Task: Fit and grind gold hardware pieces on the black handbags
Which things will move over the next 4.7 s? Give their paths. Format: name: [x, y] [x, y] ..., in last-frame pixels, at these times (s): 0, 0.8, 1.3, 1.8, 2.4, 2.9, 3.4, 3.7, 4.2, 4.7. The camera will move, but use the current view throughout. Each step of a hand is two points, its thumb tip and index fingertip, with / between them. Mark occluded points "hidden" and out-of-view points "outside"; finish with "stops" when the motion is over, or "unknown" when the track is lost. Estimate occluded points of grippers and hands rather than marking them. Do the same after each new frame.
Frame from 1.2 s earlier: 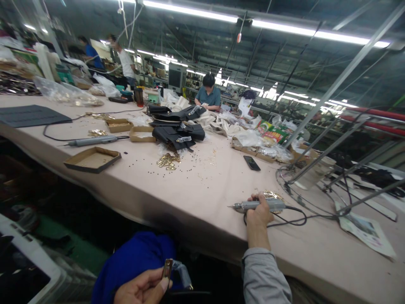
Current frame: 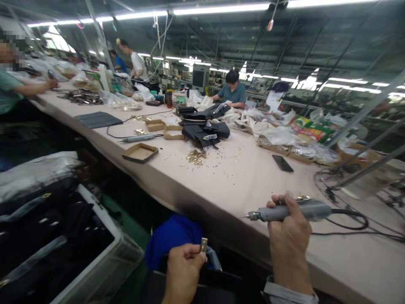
gray corded rotary tool: [290, 212] [247, 224] [246, 223] [242, 224] [225, 222] [247, 224] [258, 227] [257, 226] [215, 225] [213, 228]
gold rectangular hardware piece: [204, 246] [203, 248] [203, 249] [203, 250] [202, 251] [203, 252] [203, 251] [204, 252] [202, 252] [201, 255]
left hand: [206, 252]/[208, 252] [203, 258]/[209, 255] [204, 258]/[208, 256] [203, 260]/[208, 255] [204, 262]/[206, 259] [204, 260]/[208, 255] [202, 261]/[205, 250] stops
right hand: [285, 193]/[288, 200] [225, 210]/[238, 211] [225, 208]/[236, 210] [220, 209]/[231, 211] [196, 219]/[206, 223] [216, 213]/[227, 215] [229, 212]/[237, 216] [229, 212]/[237, 215] [211, 247]/[210, 238] [207, 248]/[207, 241]

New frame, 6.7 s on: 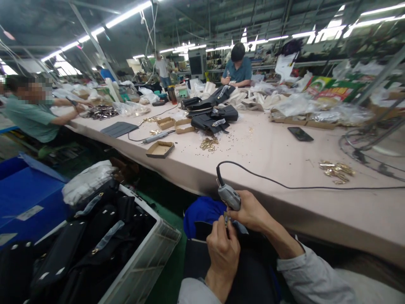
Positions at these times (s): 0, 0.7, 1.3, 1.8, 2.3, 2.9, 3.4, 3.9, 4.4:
gray corded rotary tool: [229, 198] [239, 191] [258, 184] [255, 185] [250, 189] [246, 190] [250, 196] [234, 194] [233, 195]
left hand: [227, 223]/[227, 216] [228, 223]/[230, 217] [228, 222]/[231, 220] [228, 223]/[231, 223] [227, 224]/[231, 226] [227, 227]/[230, 227] [226, 223]/[229, 225] [225, 219]/[224, 215] [222, 218]/[226, 213]
right hand: [230, 212]/[230, 209] [234, 203]/[235, 200] [235, 181]/[240, 178] [232, 183]/[237, 181] [226, 187]/[232, 186] [221, 189]/[228, 190] [227, 194]/[234, 196] [231, 210]/[233, 207] [226, 211]/[229, 208]

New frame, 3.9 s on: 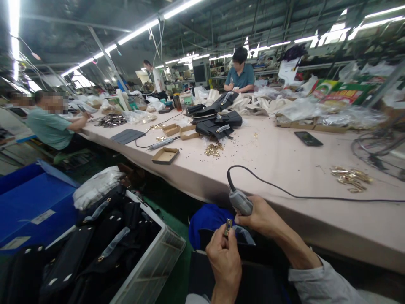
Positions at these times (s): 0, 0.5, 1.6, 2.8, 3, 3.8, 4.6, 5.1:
gray corded rotary tool: [241, 203] [239, 204] [239, 201] [238, 202] [238, 202] [239, 202] [272, 186] [256, 192]
right hand: [238, 220]/[240, 217] [233, 221]/[235, 218] [232, 218]/[234, 214] [230, 218]/[233, 216] [230, 218]/[234, 217] [230, 218]/[232, 216] [246, 188]/[252, 187] [232, 189]/[238, 190]

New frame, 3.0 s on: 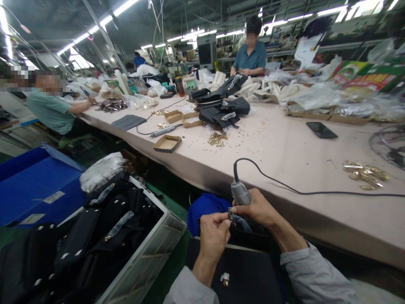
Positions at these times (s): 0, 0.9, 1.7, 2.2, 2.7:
gray corded rotary tool: [241, 194] [242, 194] [283, 181] [265, 187] [260, 187]
right hand: [232, 210]/[236, 208] [232, 210]/[234, 207] [253, 182]/[260, 181] [238, 183]/[244, 184] [234, 183]/[241, 185]

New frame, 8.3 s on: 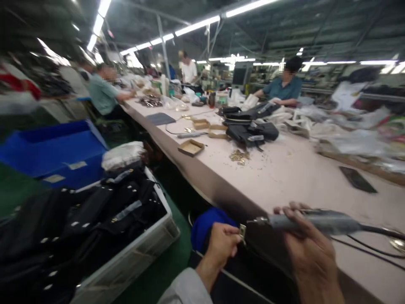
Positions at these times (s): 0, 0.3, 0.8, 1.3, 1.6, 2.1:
gray corded rotary tool: [310, 222] [304, 243] [302, 244] stops
right hand: [299, 217]/[307, 211] [290, 235]/[300, 228] [289, 237]/[294, 231] [289, 239]/[293, 233] stops

